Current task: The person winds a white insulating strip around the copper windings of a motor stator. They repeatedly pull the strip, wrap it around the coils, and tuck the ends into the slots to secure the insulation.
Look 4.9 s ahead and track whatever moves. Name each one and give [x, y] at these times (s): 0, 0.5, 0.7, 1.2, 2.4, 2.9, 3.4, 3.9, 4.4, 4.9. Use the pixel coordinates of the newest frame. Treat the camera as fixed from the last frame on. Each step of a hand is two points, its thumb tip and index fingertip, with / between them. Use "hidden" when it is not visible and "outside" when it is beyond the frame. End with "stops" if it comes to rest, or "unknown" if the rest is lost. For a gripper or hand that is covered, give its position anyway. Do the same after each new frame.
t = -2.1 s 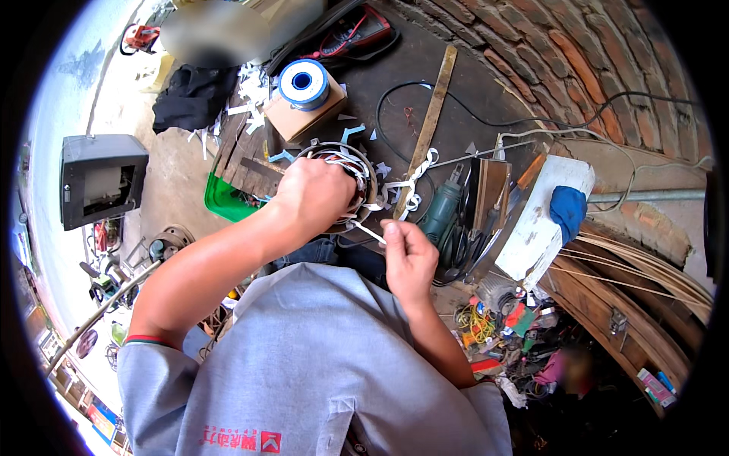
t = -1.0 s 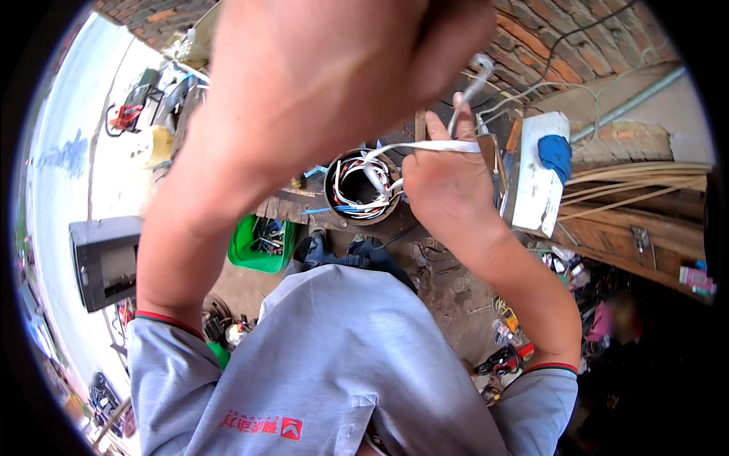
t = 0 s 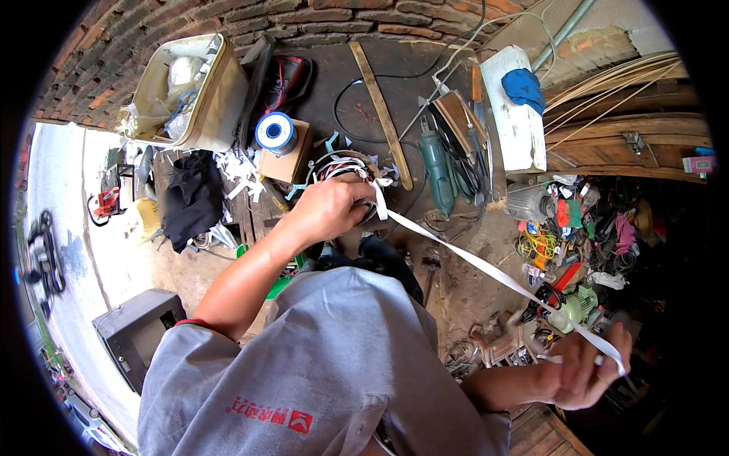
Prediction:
white insulating strip: [484, 266] [503, 293] [502, 295] [497, 297] [508, 227] [502, 231] [500, 220] [498, 220] [497, 226] [417, 178]
left hand: [363, 211]/[368, 197] [355, 194]/[353, 182] [351, 188]/[349, 183] [355, 197]/[349, 192] [346, 194]/[337, 189] [347, 193]/[341, 188] [361, 176]/[354, 180] [342, 197]/[344, 184] [346, 190]/[337, 187] [351, 185]/[341, 179]
right hand: [618, 364]/[613, 365] [638, 392]/[628, 401] [631, 396]/[627, 407] [628, 396]/[625, 401] [633, 317]/[626, 318] [631, 302]/[623, 302] [629, 294]/[618, 298] [623, 296]/[613, 298] [613, 291]/[605, 289] [446, 176]/[448, 168]

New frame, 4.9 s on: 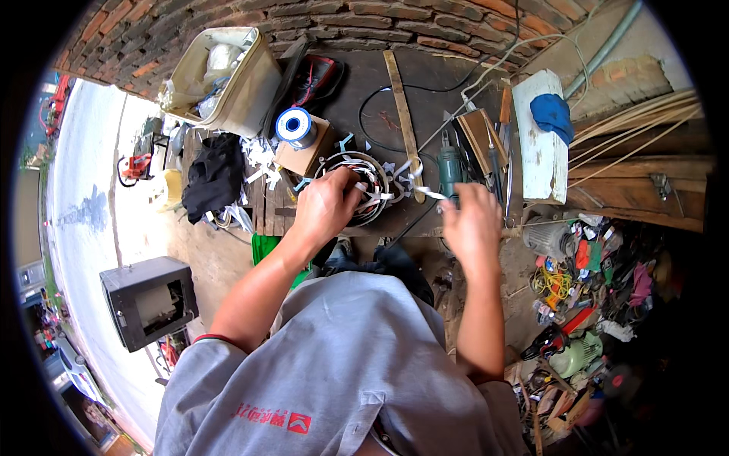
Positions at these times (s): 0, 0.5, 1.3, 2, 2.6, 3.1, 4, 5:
white insulating strip: [424, 190] [372, 191] [386, 222] [377, 218] [372, 223] [377, 221] [378, 222] [384, 222]
left hand: [359, 188]/[352, 181] [360, 196]/[354, 190] [374, 233]/[363, 212] [366, 221]/[360, 215] [361, 221]/[357, 214] [366, 220]/[371, 209] [366, 219]/[378, 210] [375, 212]/[377, 210]
right hand: [453, 192]/[457, 185] [380, 197]/[388, 193] [381, 209]/[384, 224] [378, 220]/[383, 229] [377, 230]/[382, 236] [379, 227]/[384, 235] [386, 231]/[390, 236] [386, 232]/[389, 232]

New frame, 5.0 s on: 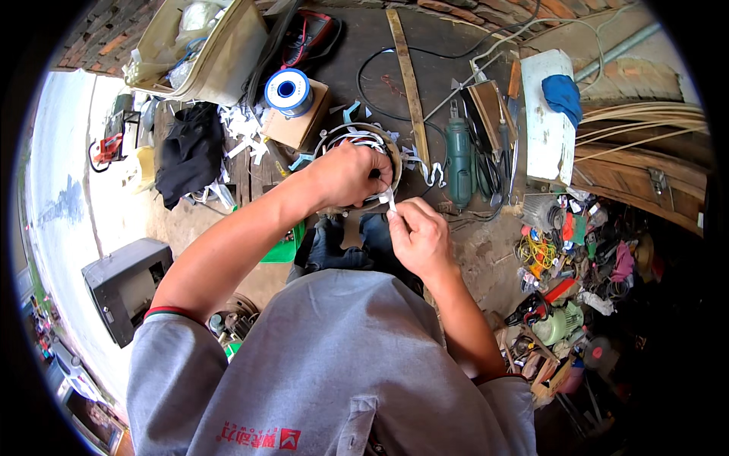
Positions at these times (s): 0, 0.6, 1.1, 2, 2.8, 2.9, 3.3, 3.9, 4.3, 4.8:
white insulating strip: [391, 199] [351, 229] [390, 214] [387, 227] [394, 231] [434, 249] [522, 274] [466, 183] [401, 188] [407, 180]
left hand: [380, 188]/[381, 185] [384, 182]/[386, 183] [379, 178]/[361, 172] [368, 169]/[359, 156] [407, 303]/[391, 303] [416, 339]/[396, 333] [338, 360]/[337, 353] [275, 337]/[284, 333] [372, 279]/[393, 245] [350, 256]/[365, 259]
right hand: [394, 211]/[397, 210] [317, 271]/[328, 276] [324, 258]/[327, 267] [309, 258]/[312, 272] [435, 268]/[395, 265] [468, 263]/[421, 267] [614, 190]/[606, 183] [542, 126]/[540, 129] [409, 275]/[390, 239] [416, 247]/[407, 233]

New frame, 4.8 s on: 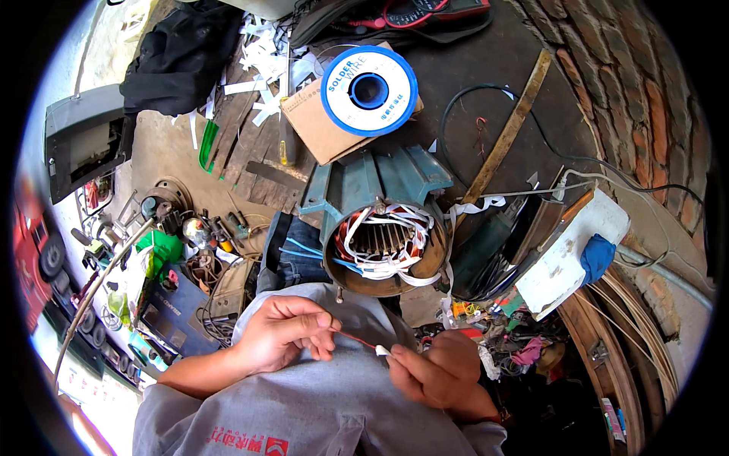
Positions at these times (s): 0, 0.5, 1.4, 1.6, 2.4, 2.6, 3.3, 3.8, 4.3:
white insulating strip: [427, 280] [425, 283] [424, 285] [423, 278] [437, 251] [417, 228] [466, 404] [411, 354] [417, 429]
motor stator with copper windings: [382, 234] [382, 234] [382, 234] [382, 234] [378, 220] [386, 237] [396, 355] [396, 355] [399, 243]
left hand: [321, 320]/[335, 326] [327, 312]/[338, 317] [324, 307]/[333, 316] [324, 313]/[331, 319] [359, 232]/[354, 229] [361, 219]/[362, 210] unknown
right hand: [393, 355]/[395, 351] [461, 299]/[461, 298] [417, 297]/[423, 289] [396, 303]/[400, 295] [397, 286]/[405, 270] [416, 240]/[418, 220] [421, 322]/[442, 300] [415, 367]/[421, 365] outside

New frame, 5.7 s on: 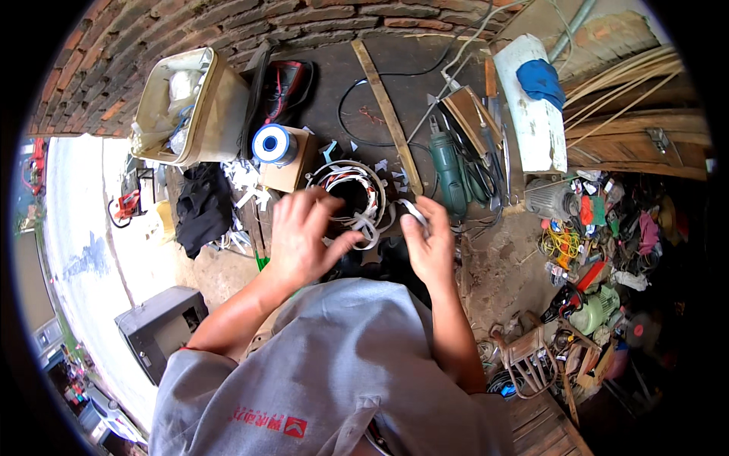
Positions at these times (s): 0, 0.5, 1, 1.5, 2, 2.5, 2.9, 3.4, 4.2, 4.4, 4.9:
white insulating strip: [410, 211] [369, 201] [391, 187] [386, 194] [384, 198] [375, 196] [373, 197] [378, 200] [384, 199] [387, 199] [379, 235]
motor stator with copper windings: [347, 198] [338, 198] [338, 186] [347, 190] [344, 193] [343, 189] [343, 192] [344, 197] [344, 192] [343, 191] [339, 185]
left hand: [356, 237]/[335, 200] [332, 234]/[294, 208] [347, 211]/[342, 192] [351, 197]/[346, 196] [359, 201]/[352, 205] [350, 199]/[343, 199] [347, 198]/[341, 196] [352, 201]/[348, 200] [368, 203]/[365, 200] [366, 195]/[361, 196] [364, 186]/[354, 192]
right hand: [407, 215]/[420, 200] [371, 179]/[367, 164] [406, 194]/[396, 168] [394, 208]/[395, 203] [391, 208]/[395, 203] [392, 212]/[397, 205] [397, 215]/[397, 209] [397, 210]/[397, 207] [402, 208]/[404, 205] [405, 214]/[408, 212] [381, 294]/[386, 287]

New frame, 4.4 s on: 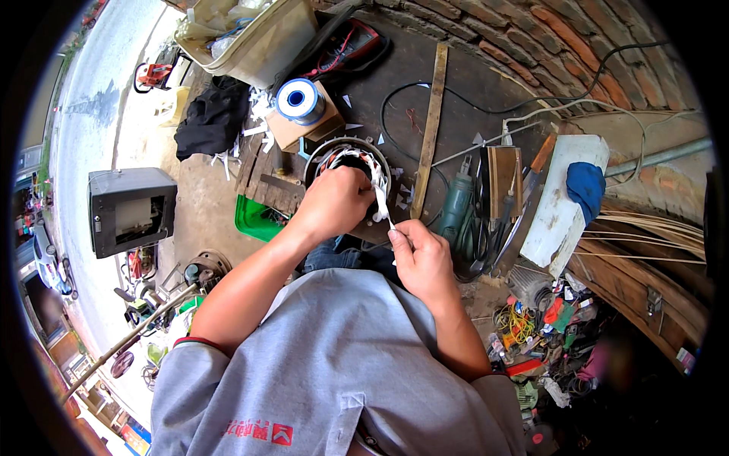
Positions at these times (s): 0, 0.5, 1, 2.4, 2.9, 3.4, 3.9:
white insulating strip: [384, 210] [355, 246] [368, 238] [364, 253] [371, 251] [382, 233] [449, 279]
motor stator with copper windings: [347, 179] [347, 171] [352, 171] [347, 162] [351, 168] [346, 180] [346, 180]
left hand: [366, 195]/[362, 192] [370, 185]/[358, 184] [373, 183]/[365, 182] [366, 169]/[355, 163] [374, 172]/[359, 166] [403, 267]/[411, 282] [300, 321]/[304, 319]
right hand: [392, 234]/[396, 233] [326, 299]/[334, 296] [359, 267]/[368, 274] [375, 260]/[356, 289] [390, 279]/[364, 298] [442, 298]/[450, 293] [572, 214]/[555, 205]

